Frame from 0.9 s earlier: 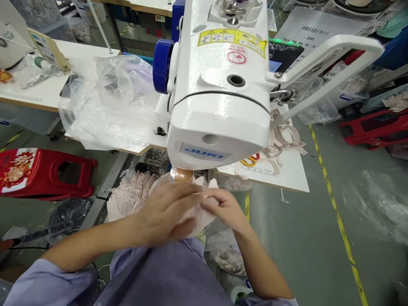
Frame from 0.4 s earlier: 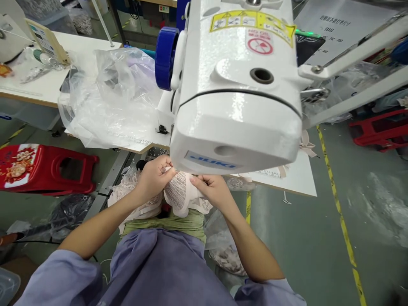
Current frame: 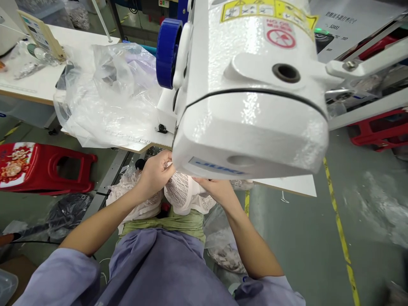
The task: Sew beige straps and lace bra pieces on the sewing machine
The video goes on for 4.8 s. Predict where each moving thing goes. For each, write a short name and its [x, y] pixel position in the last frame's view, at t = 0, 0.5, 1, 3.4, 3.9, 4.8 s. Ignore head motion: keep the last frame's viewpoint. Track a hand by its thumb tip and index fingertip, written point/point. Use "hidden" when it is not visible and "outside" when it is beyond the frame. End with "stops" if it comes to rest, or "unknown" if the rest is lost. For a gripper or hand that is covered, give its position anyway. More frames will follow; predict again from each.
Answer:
pale beige lace bra piece: [184, 192] [187, 191] [185, 188] [205, 206] [184, 200] [180, 197]
left hand: [172, 164]/[177, 164] [166, 199]/[162, 178] [172, 200]/[172, 184] [197, 218]/[184, 224] [177, 173]/[171, 177] [167, 168]/[157, 175]
right hand: [192, 176]/[191, 177] [202, 183]/[207, 193] [207, 193]/[204, 199] [196, 235]/[194, 204] [195, 179]/[201, 191] [185, 216]/[180, 203]

